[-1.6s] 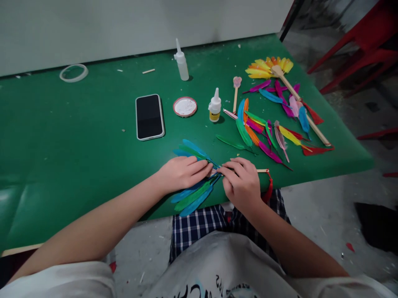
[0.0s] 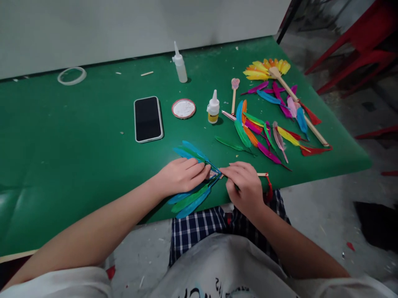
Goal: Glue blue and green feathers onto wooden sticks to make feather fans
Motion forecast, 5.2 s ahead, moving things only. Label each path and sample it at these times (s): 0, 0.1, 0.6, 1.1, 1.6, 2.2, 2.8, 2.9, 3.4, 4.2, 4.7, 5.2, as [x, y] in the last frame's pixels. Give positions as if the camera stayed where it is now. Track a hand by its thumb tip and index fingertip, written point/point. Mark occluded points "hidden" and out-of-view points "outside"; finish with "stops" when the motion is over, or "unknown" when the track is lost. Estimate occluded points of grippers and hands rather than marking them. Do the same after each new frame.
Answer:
blue feather: [196, 151] [196, 151] [196, 150] [196, 150] [197, 151] [197, 151] [196, 151] [197, 152] [197, 151] [199, 151] [198, 148] [188, 147]
left hand: [205, 175]/[211, 168] [205, 175]/[211, 168] [205, 175]/[211, 169] [205, 175]/[211, 169] [206, 175]/[210, 170] [177, 144]/[176, 128] [167, 140]/[170, 125] [172, 144]/[176, 131] [199, 171]/[205, 165] [204, 173]/[207, 170] [203, 170]/[206, 167] [194, 170]/[200, 168]
right hand: [230, 179]/[219, 171] [230, 181]/[219, 174] [230, 183]/[220, 177] [226, 183]/[215, 172] [223, 179]/[215, 173] [223, 177]/[215, 173] [221, 177]/[214, 174] [222, 177]/[214, 174] [224, 176]/[214, 173] [228, 181]/[223, 174] [226, 175]/[222, 173] [231, 174]/[223, 171]

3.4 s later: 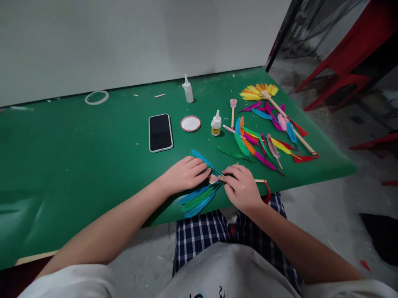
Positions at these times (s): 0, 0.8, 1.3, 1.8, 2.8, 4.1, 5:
glue bottle with yellow label: [216, 125] [216, 125] [216, 125] [216, 125] [216, 125] [220, 123] [225, 126]
blue feather: [203, 159] [205, 158] [204, 156] [196, 155] [186, 159] [181, 153] [182, 154]
left hand: [205, 176]/[211, 171] [210, 178]/[212, 175] [209, 175]/[211, 172] [202, 174]/[206, 172] [199, 169]/[203, 167] [185, 150]/[186, 149] [186, 151]/[187, 149]
right hand: [227, 181]/[218, 178] [231, 185]/[226, 179] [228, 180]/[225, 178] [233, 177]/[226, 175] [227, 170]/[221, 171] [213, 126]/[215, 117] [214, 125]/[216, 122]

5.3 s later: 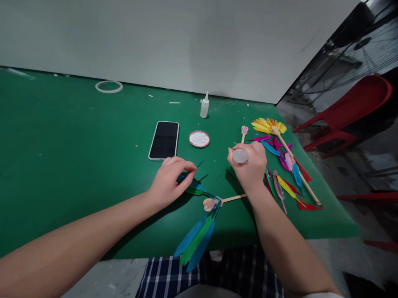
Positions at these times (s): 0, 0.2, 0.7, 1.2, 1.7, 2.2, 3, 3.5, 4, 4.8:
glue bottle with yellow label: [239, 156] [238, 156] [245, 158] [236, 156] [229, 160] [227, 161] stops
right hand: [232, 151]/[233, 150] [234, 151]/[233, 152] [234, 150]/[239, 160] [247, 144]/[231, 153] [237, 150]/[223, 156] [232, 154]/[220, 157] [231, 153]/[220, 158] [233, 152]/[222, 158] [231, 153]/[223, 159] [226, 153]/[220, 158]

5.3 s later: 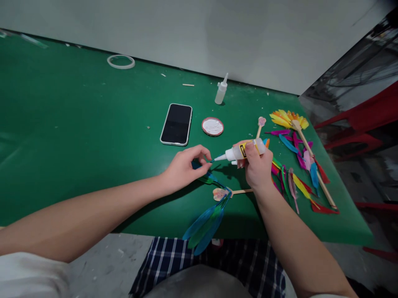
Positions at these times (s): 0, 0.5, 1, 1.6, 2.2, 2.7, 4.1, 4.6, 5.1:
glue bottle with yellow label: [243, 151] [243, 151] [245, 151] [245, 150] [251, 149] [250, 153] [243, 161] [246, 156] [247, 155]
right hand: [246, 143]/[236, 148] [246, 143]/[237, 148] [249, 142]/[239, 147] [250, 141]/[241, 147] [256, 140]/[246, 145] [252, 147]/[245, 146] [233, 160]/[235, 154] [243, 151]/[241, 150] [245, 150]/[241, 148]

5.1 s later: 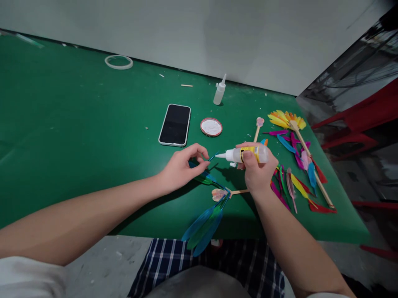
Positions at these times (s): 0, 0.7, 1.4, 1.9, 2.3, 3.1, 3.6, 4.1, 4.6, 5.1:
glue bottle with yellow label: [245, 155] [257, 147] [262, 131] [235, 143] stops
blue feather: [200, 161] [201, 162] [208, 161] [210, 176] [206, 172] [207, 173] [207, 173] [206, 172] [204, 171] [202, 172]
left hand: [209, 164]/[207, 159] [208, 165]/[207, 161] [207, 166]/[214, 161] [206, 186]/[217, 188] [198, 184]/[210, 186] [204, 184]/[211, 186] [204, 184]/[209, 188] [204, 186]/[209, 189] [192, 187]/[207, 190] [174, 173]/[177, 153]
right hand: [243, 150]/[239, 148] [256, 141]/[252, 141] [258, 134]/[258, 126] [227, 151]/[235, 140] [231, 158]/[241, 132] [235, 197]/[230, 190] [234, 196]/[227, 193] [239, 198]/[225, 193] stops

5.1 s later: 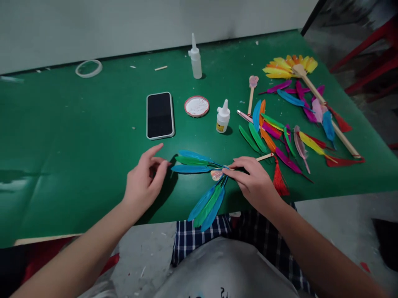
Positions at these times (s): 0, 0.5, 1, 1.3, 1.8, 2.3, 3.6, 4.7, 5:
left hand: [166, 165]/[162, 145] [183, 163]/[178, 143] [198, 175]/[206, 167] [211, 177]/[217, 170] [212, 176]/[217, 172] [213, 177]/[217, 171] [208, 180]/[217, 170] [183, 159]/[194, 149] [173, 142]/[177, 133]

